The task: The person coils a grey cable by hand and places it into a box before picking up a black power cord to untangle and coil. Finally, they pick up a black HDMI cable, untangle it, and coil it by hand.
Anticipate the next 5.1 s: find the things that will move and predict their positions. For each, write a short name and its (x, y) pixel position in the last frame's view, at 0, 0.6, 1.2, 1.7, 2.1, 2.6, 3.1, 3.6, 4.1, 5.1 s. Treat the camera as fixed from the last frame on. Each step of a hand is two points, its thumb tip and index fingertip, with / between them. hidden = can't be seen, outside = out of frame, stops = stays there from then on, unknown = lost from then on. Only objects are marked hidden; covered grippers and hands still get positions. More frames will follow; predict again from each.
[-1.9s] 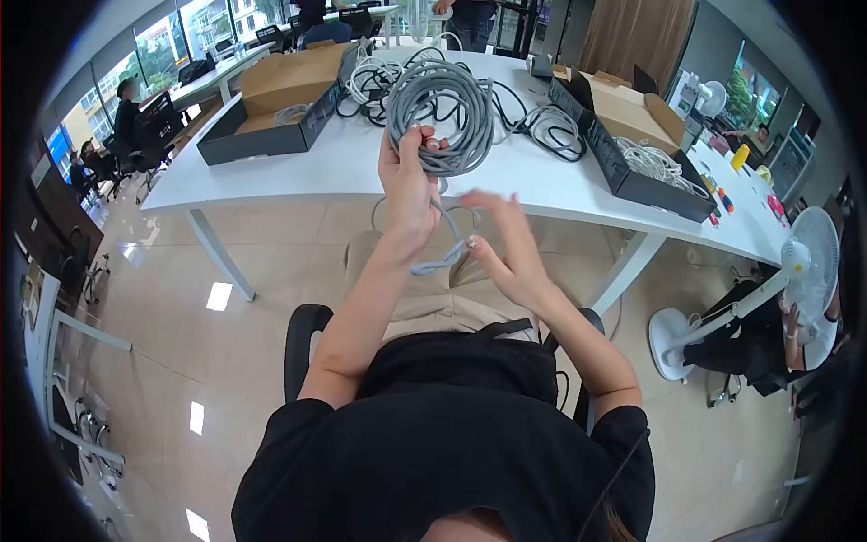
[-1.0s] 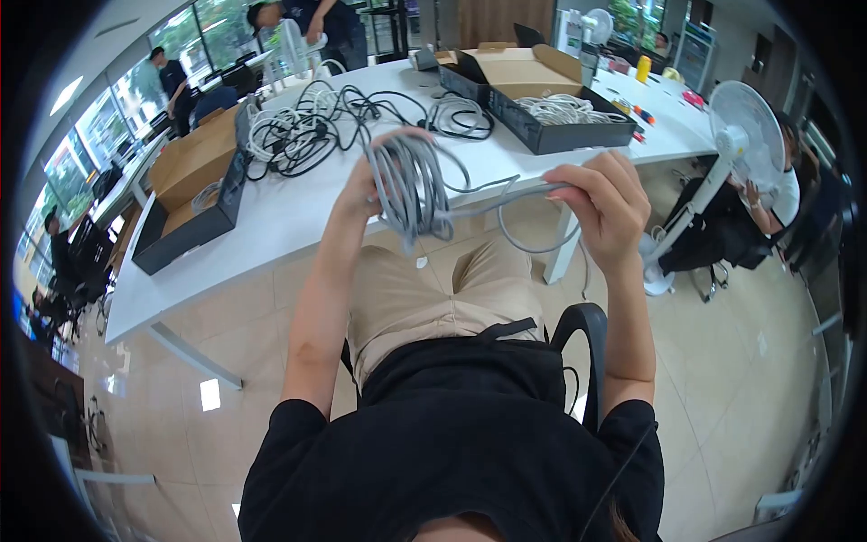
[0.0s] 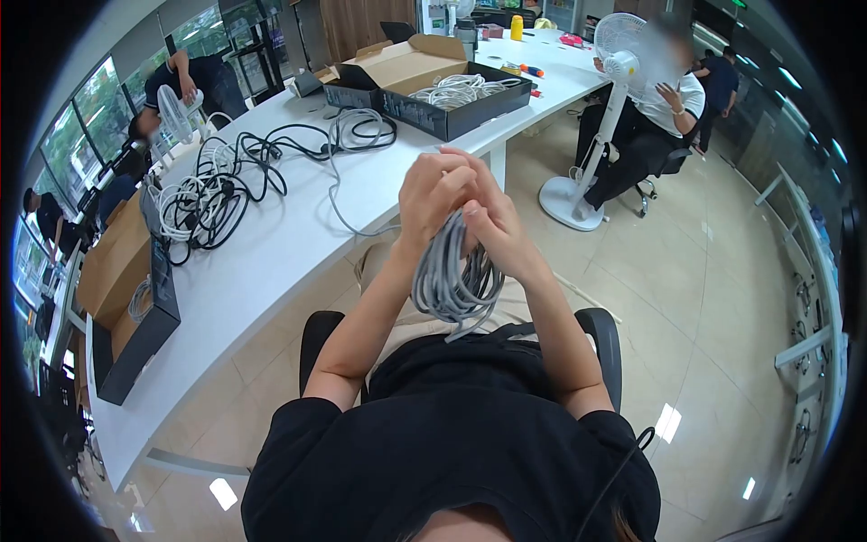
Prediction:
grey cable: (455, 271) (470, 242) (454, 271) (431, 307) (418, 323) (379, 367) (292, 371) (269, 343) (333, 348) outside
left hand: (489, 202)/(473, 172) (431, 205)/(444, 181) (397, 208)/(435, 208) (392, 245)/(419, 231) (413, 309)/(398, 249) (395, 355)/(380, 306) (258, 366)/(243, 340) (252, 379)/(223, 368) (289, 394)/(299, 351) unknown
right hand: (453, 213)/(450, 156) (493, 183)/(491, 190) (454, 209)/(455, 227) (395, 286)/(409, 265) (379, 296)/(398, 287) (335, 247)/(321, 243) (302, 264)/(299, 266) (300, 302)/(264, 297) (327, 338)/(312, 306) (359, 151)/(369, 151)

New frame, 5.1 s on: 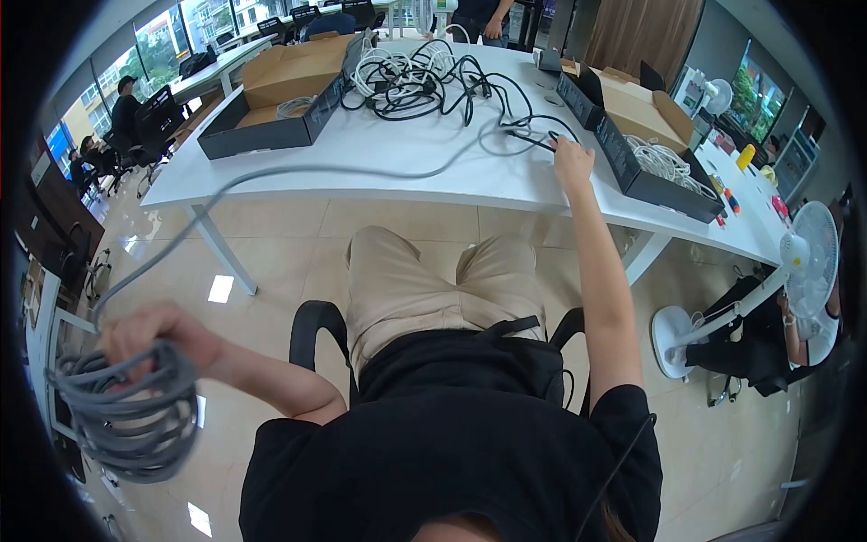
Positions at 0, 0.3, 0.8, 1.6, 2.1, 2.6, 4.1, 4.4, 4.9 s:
grey cable: (133, 411) (102, 401) (328, 316) (387, 246) (427, 199) (473, 207) (471, 177) (488, 185) (471, 234)
left hand: (113, 388)/(124, 371) (119, 439)/(104, 416) (234, 296)/(264, 256) (353, 226)/(362, 226) (386, 205)/(399, 200) (413, 233)/(459, 204) (410, 169)/(441, 175) (436, 193)/(469, 199) (466, 260)/(486, 204)
right hand: (552, 142)/(559, 149) (577, 142)/(578, 146) (530, 128)/(525, 97) (476, 158)/(472, 162) (467, 201)/(490, 169) (487, 202)/(506, 185) (538, 206)/(535, 170) (487, 204)/(542, 172) (483, 237)/(494, 193)

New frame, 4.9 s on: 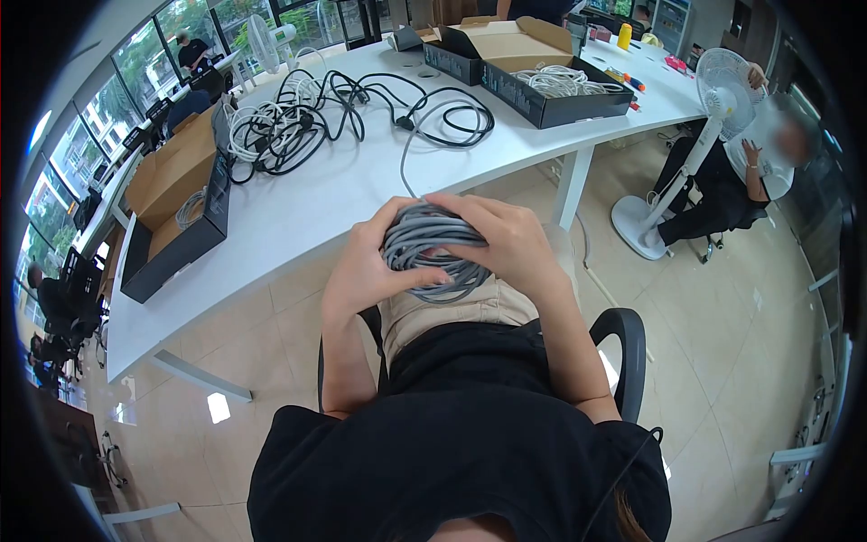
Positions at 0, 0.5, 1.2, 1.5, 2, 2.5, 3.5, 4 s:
grey cable: (433, 251) (398, 245) (409, 200) (442, 189) (456, 175) (426, 204) (383, 236) (310, 299)
black power cord: (420, 106) (420, 106) (420, 106) (420, 106) (420, 106) (420, 106) (420, 106) (399, 122)
left hand: (444, 278)/(431, 213) (344, 251)/(366, 209) (372, 241)/(401, 222) (385, 236)/(398, 205) (405, 212)/(418, 209) (366, 226)/(380, 223) (367, 240)/(343, 235) (288, 323)/(253, 302)
right hand: (447, 248)/(437, 200) (476, 295)/(449, 235) (431, 211)/(446, 177) (471, 170)/(470, 161) (481, 152)/(479, 154) (441, 174)/(440, 177) (392, 194)/(383, 195) (396, 160)/(373, 148)

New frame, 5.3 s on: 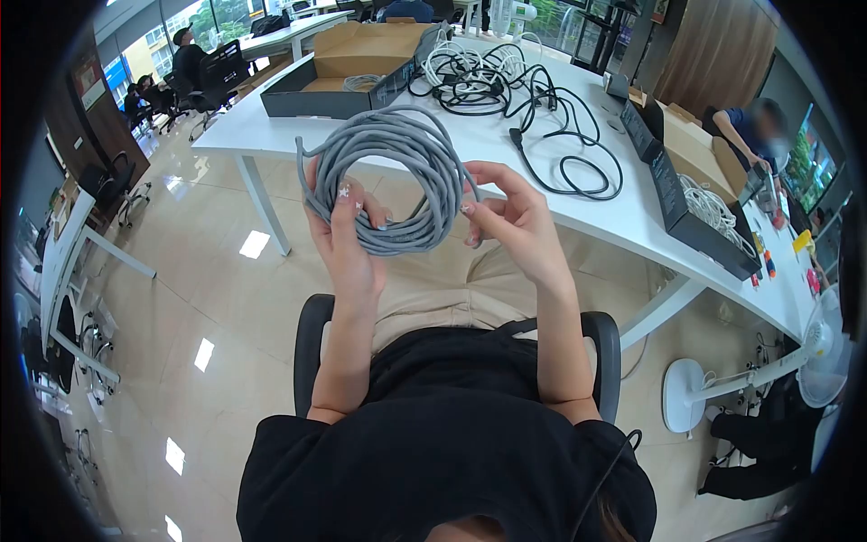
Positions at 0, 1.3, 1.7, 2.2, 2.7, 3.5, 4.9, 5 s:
grey cable: (386, 182) (539, 254) (556, 278) (562, 235) (573, 245) (580, 238) (459, 173) (436, 170)
left hand: (349, 192)/(327, 155) (520, 294)/(558, 199) (555, 247)/(568, 239) (554, 208)/(565, 186) (557, 196)/(574, 207) (551, 227)/(561, 192) (433, 187)/(462, 163) (411, 189)/(435, 158)
right hand: (467, 206)/(463, 173) (562, 260)/(586, 230) (587, 277)/(605, 256) (639, 290)/(647, 272) (650, 280)/(660, 267) (590, 239)/(636, 233) (492, 237)/(476, 203) (491, 236)/(482, 202)

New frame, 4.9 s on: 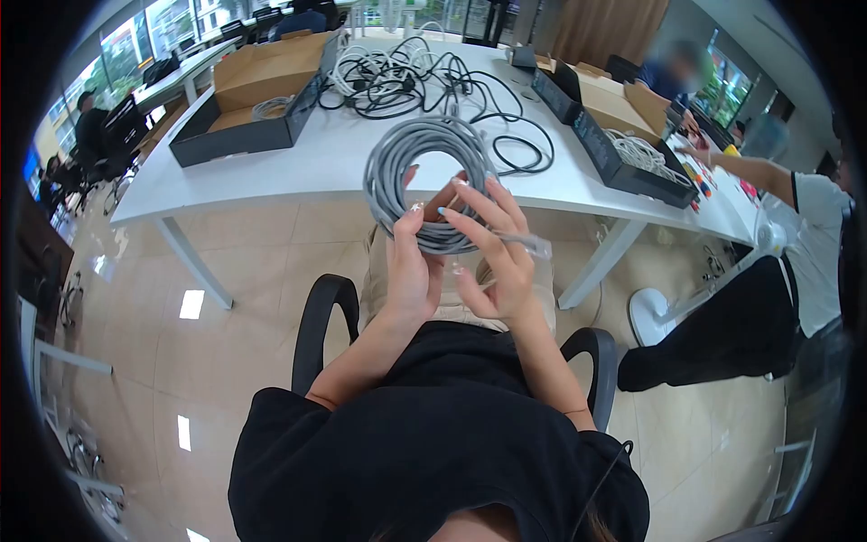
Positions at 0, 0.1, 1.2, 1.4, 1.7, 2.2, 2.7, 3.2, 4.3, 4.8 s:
grey cable: (429, 183) (406, 186) (430, 246) (442, 252) (459, 264) (460, 253) (425, 233) (439, 233) (459, 207) (504, 211)
left hand: (404, 204)/(422, 171) (382, 211)/(393, 172) (410, 293)/(408, 259) (398, 304)/(405, 259) (406, 312)/(411, 262) (450, 296)/(429, 262) (422, 271)/(408, 234) (420, 267)/(407, 240) (419, 225)/(443, 209) (474, 230)/(483, 213)
right hand: (480, 240)/(462, 212) (480, 241)/(472, 210) (500, 244)/(553, 157) (532, 264)/(507, 158) (543, 259)/(528, 159) (519, 218)/(492, 209) (505, 193)/(458, 174) (532, 184)/(476, 161) (537, 207)/(542, 186) (566, 228)/(548, 202)

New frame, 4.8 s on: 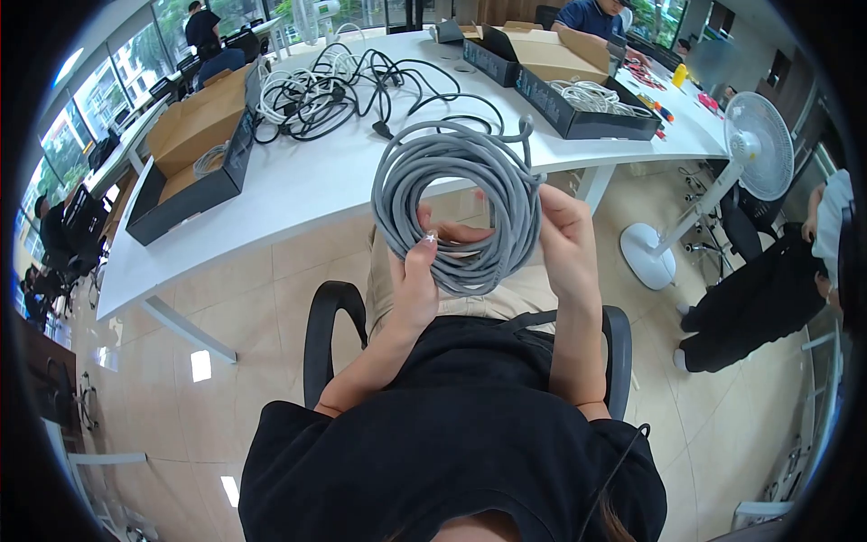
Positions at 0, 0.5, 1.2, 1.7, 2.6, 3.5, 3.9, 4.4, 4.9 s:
grey cable: (457, 207) (481, 200) (488, 186) (513, 189) (555, 214) (551, 229) (547, 239) (547, 236) (550, 228)
left hand: (430, 237)/(436, 215) (458, 230)/(482, 204) (450, 203)/(470, 199) (476, 207)/(489, 189) (546, 211)/(541, 167) (541, 188)/(547, 202) (540, 201)/(549, 217) (542, 198)/(544, 212) (549, 198)/(554, 208)
right hand: (528, 208)/(502, 184) (540, 210)/(510, 192) (550, 212)/(532, 187) (553, 223)/(543, 194) (582, 208)/(599, 191) (569, 220)/(583, 200) (565, 232)/(581, 202) (558, 235)/(588, 182) (581, 230)/(589, 172)

